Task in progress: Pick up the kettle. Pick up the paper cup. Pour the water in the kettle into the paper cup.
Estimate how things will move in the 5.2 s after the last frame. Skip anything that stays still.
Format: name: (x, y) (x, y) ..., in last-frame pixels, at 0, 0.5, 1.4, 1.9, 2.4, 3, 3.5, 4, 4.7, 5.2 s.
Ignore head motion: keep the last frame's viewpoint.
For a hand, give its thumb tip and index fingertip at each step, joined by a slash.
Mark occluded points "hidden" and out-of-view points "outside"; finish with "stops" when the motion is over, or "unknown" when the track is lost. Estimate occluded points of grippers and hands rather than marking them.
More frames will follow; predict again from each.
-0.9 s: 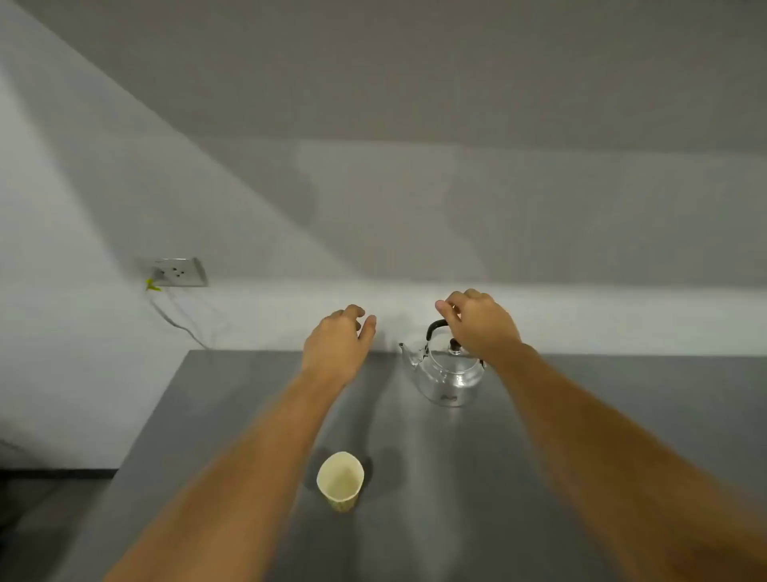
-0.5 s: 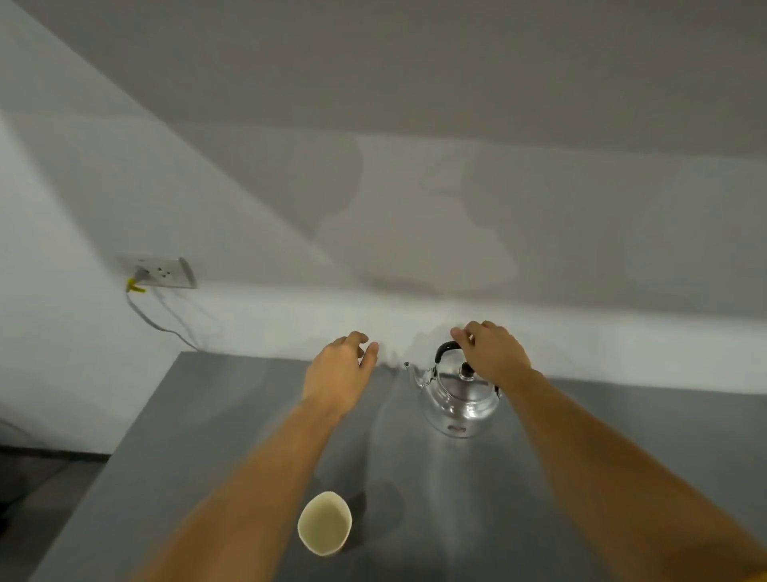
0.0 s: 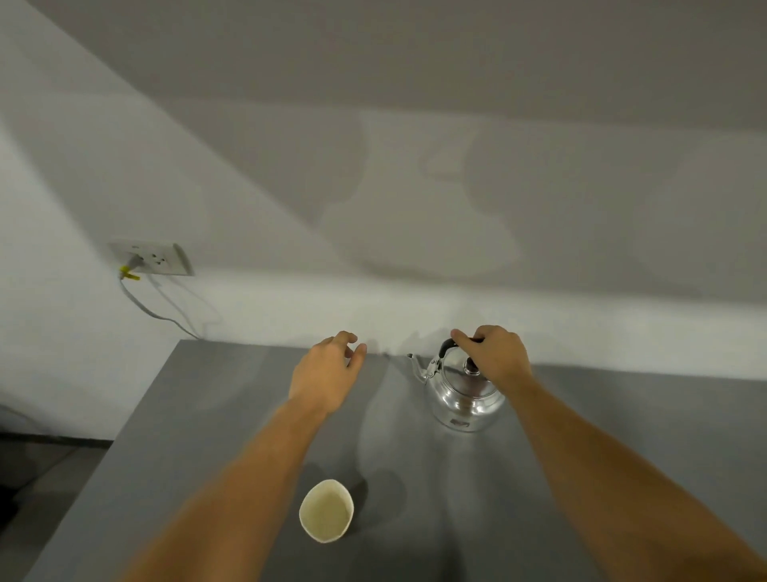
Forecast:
silver metal kettle: (464, 395) (463, 444) (429, 533) (430, 493) (433, 484) (435, 479) (435, 476) stops
left hand: (361, 342)/(353, 335) (332, 430)/(327, 417) (353, 554)/(331, 507) stops
right hand: (455, 331)/(475, 357) (449, 378)/(474, 404) (383, 471)/(428, 491) (339, 475)/(382, 479) (331, 477)/(373, 474) (332, 478)/(372, 475) (331, 478)/(372, 469) (327, 480)/(368, 473) stops

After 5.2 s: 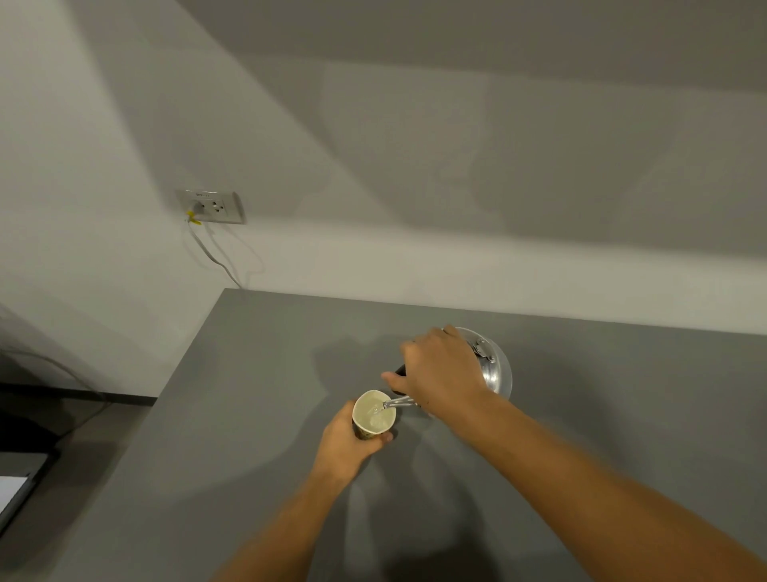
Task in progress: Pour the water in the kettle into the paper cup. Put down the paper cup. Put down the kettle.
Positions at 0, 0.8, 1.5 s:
silver metal kettle: (467, 373) (465, 422) (483, 322)
paper cup: (374, 415) (374, 414) (380, 389)
left hand: (394, 440)/(377, 409) (398, 433)/(379, 401) (381, 306)/(381, 317)
right hand: (385, 366)/(416, 365) (426, 359)/(466, 375) (484, 265)/(505, 284)

